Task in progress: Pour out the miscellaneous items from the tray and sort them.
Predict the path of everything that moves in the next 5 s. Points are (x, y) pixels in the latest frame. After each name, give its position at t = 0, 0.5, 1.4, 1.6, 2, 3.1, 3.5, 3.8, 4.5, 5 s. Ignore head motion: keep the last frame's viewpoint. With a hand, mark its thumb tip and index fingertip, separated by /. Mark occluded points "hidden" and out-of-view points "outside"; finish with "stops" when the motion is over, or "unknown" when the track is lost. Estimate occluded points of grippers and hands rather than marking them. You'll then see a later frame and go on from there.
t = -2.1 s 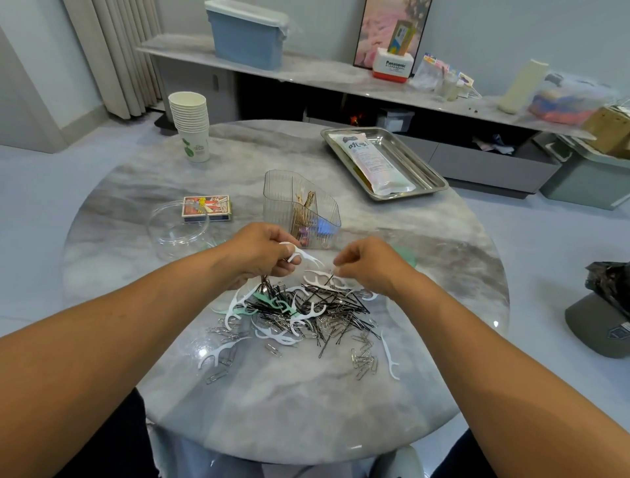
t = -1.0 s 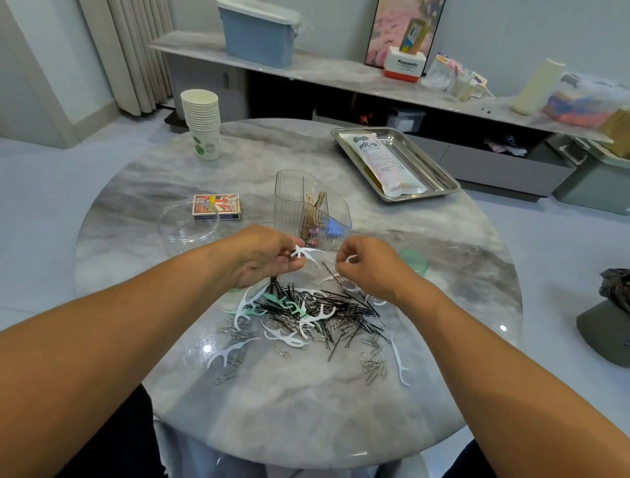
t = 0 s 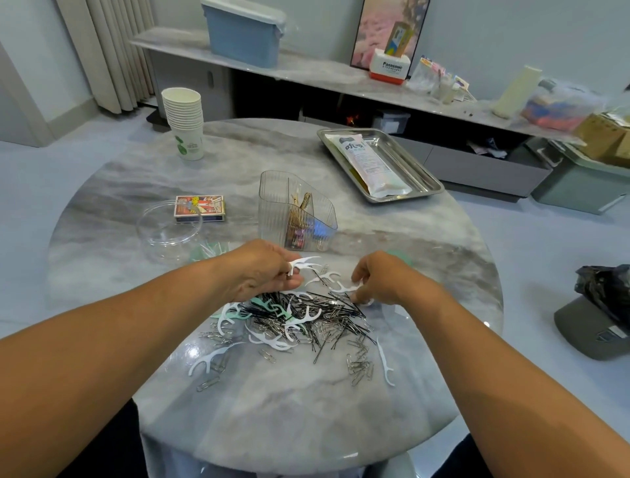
bunch of white floss picks: (302, 264) (310, 272) (308, 269) (307, 267) (304, 263) (307, 249) (298, 252) stops
white floss pick: (361, 301) (359, 300) (336, 254) (325, 245) (312, 233) hidden hidden hidden hidden hidden
left hand: (288, 273)/(299, 266) (307, 269)/(313, 272) (302, 272)/(310, 268) (305, 238)/(317, 259) (300, 235)/(316, 253) (307, 238)/(315, 244) (292, 231)/(307, 249) (283, 223)/(305, 253) (287, 244)/(300, 249) (289, 248)/(301, 250)
right hand: (352, 301)/(354, 284) (357, 302)/(360, 295) (338, 255)/(334, 252) (316, 251)/(319, 245) (312, 236)/(315, 228) (332, 233)/(331, 232) (344, 300)/(345, 298) (347, 271)/(349, 270) (334, 270)/(329, 255) (339, 283)/(339, 277)

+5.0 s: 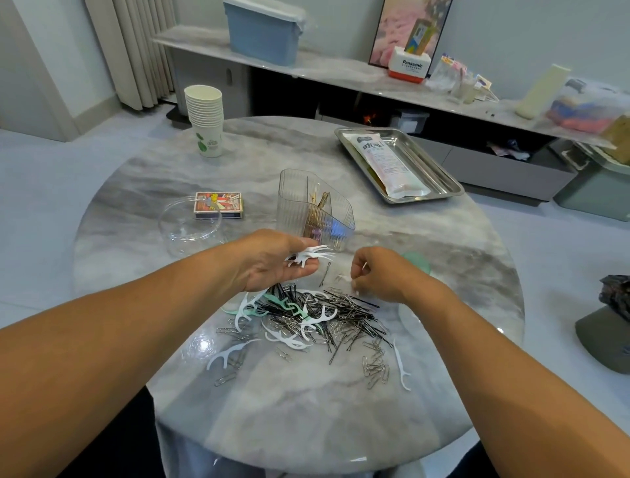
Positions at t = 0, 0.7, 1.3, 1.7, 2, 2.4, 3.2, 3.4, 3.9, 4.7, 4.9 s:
green translucent floss pick container: (232, 248) (232, 248) (232, 248) (232, 248) (232, 248) (232, 248) (232, 248) (232, 248) (232, 248) (232, 267) (243, 262)
bunch of white floss picks: (312, 254) (315, 265) (314, 254) (317, 256) (324, 253) (324, 239) (319, 241) (327, 250) (324, 241) (310, 236) (309, 230)
left hand: (306, 248)/(318, 250) (311, 223)/(329, 244) (321, 247)/(329, 247) (319, 238)/(326, 249) (338, 261)/(338, 264) (333, 252)/(335, 258) (348, 270)/(340, 254) (348, 268)/(354, 267) (334, 260)/(341, 266) (246, 290)/(239, 230) (259, 279)/(246, 237)
right hand: (355, 284)/(355, 278) (319, 240)/(312, 239) (320, 252)/(326, 248) (326, 251)/(331, 247) (334, 248)/(336, 247) (334, 223)/(333, 232) (351, 234)/(356, 232) (336, 250)/(341, 245) (316, 240)/(323, 243) (321, 226)/(325, 233) (323, 221)/(328, 227)

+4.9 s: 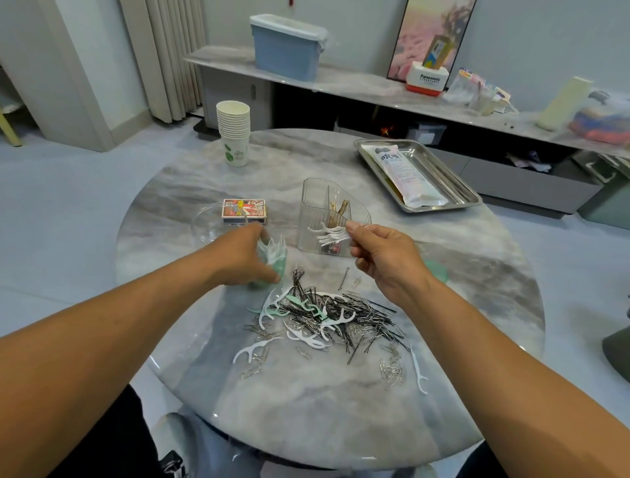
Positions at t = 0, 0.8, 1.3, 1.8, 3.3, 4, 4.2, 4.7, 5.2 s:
green translucent floss pick container: (270, 262) (310, 262) (308, 257) (310, 248) (264, 269) (257, 246) stops
bunch of white floss picks: (331, 235) (326, 236) (323, 240) (328, 222) hidden hidden hidden hidden hidden
bunch of white and green floss picks: hidden hidden hidden hidden hidden hidden hidden (304, 265) (319, 268)
left hand: (282, 279)/(270, 241) (320, 277)/(330, 243) (315, 268)/(331, 231) (316, 255)/(327, 225) (280, 284)/(273, 234) (271, 294)/(266, 291) (276, 304)/(273, 297) (299, 280)/(297, 275) (316, 274)/(322, 261)
right hand: (344, 226)/(348, 232) (343, 228)/(343, 232) (344, 234)/(343, 235) (351, 225)/(350, 226) (339, 322)/(338, 311) (328, 285)/(327, 280) (327, 297)/(331, 292) (351, 276)/(354, 278) (340, 258)/(339, 264)

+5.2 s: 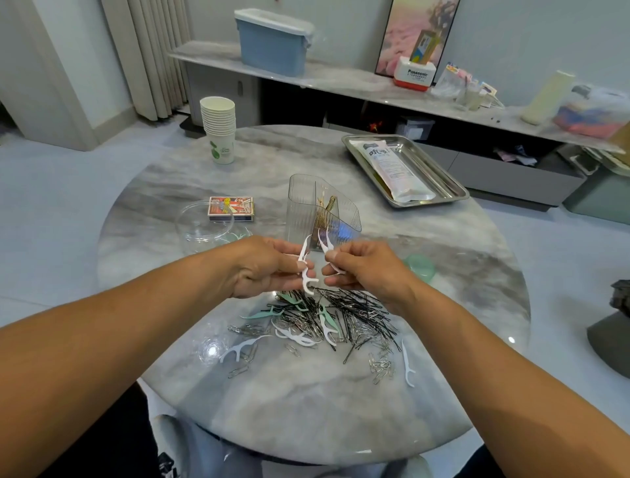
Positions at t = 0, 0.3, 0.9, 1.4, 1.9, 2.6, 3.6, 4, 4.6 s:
bunch of white and green floss picks: (306, 264) (315, 259) (317, 260) (324, 256) (304, 249) (302, 250) (305, 251) (306, 263) (275, 233)
green floss pick: (328, 318) (328, 318) (328, 318) (328, 318) (328, 318) (343, 282) (326, 227) hidden hidden
left hand: (303, 271)/(310, 257) (305, 264)/(308, 248) (308, 273)/(305, 266) (323, 264)/(324, 264) (309, 259)/(309, 266) (314, 257)/(314, 259) (307, 256)/(318, 258) (310, 223)/(329, 265) (279, 235)/(289, 236)
right hand: (327, 254)/(327, 260) (316, 263)/(320, 271) (319, 258)/(324, 260) (320, 256)/(327, 253) (320, 303)/(337, 301) (360, 292)/(363, 289) (338, 237)/(332, 237) (325, 256)/(319, 247) (292, 289)/(295, 288)

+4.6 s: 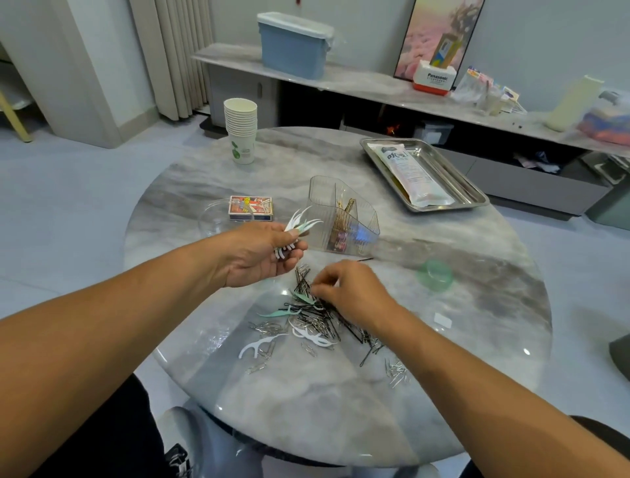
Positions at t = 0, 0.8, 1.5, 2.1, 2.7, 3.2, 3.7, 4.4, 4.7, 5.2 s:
green translucent floss pick container: (258, 240) (258, 240) (258, 240) (258, 240) (258, 240) (258, 240) (258, 240) (263, 257) (266, 255) (289, 259)
bunch of white and green floss picks: (294, 233) (303, 242) (324, 257) (329, 256) (321, 264) (318, 267) (323, 267) (340, 235) (339, 234) (327, 242)
green floss pick: (303, 298) (348, 257) (329, 266) hidden hidden hidden hidden hidden hidden hidden
left hand: (299, 235)/(308, 236) (306, 257)/(311, 251) (329, 262)/(336, 265) (337, 258)/(342, 260) (327, 261)/(340, 262) (317, 260)/(333, 268) (318, 261)/(332, 275) (277, 272)/(259, 206) (285, 269)/(250, 220) (304, 267)/(286, 237)
right hand: (309, 289)/(312, 288) (336, 269)/(340, 268) (326, 263)/(330, 263) (352, 250)/(350, 267) (319, 256)/(330, 257) (331, 257)/(331, 260) (334, 265)/(336, 263) (357, 241)/(358, 238) (356, 242)/(359, 239) (345, 248)/(348, 244)

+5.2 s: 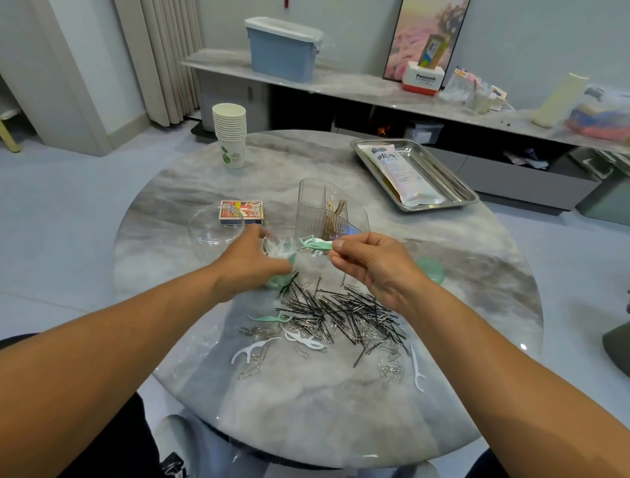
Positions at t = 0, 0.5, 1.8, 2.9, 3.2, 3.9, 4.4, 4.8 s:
green translucent floss pick container: (280, 263) (289, 273) (272, 258) (239, 258) stops
green floss pick: (271, 318) (271, 318) (271, 318) (281, 317) (285, 309) (298, 288) (307, 271) (308, 281)
white floss pick: (303, 339) (303, 339) (303, 339) (321, 313) (318, 301) (309, 270) (296, 272) (296, 278)
white floss pick: (309, 345) (309, 345) (309, 345) (309, 345) (309, 345) (309, 345) (309, 345) (317, 335)
left hand: (295, 270)/(277, 240) (299, 286)/(311, 255) (296, 264)/(282, 225) (263, 312)/(264, 311) (276, 303)/(277, 309) (309, 277)/(314, 269) (304, 260)/(305, 259) (299, 273)/(303, 266)
right hand: (335, 250)/(338, 246) (339, 243)/(343, 239) (310, 285)/(315, 281) (325, 318)/(332, 312) (342, 309)/(344, 311) (322, 261)/(316, 252) (322, 269)/(319, 270) (345, 333)/(346, 329)

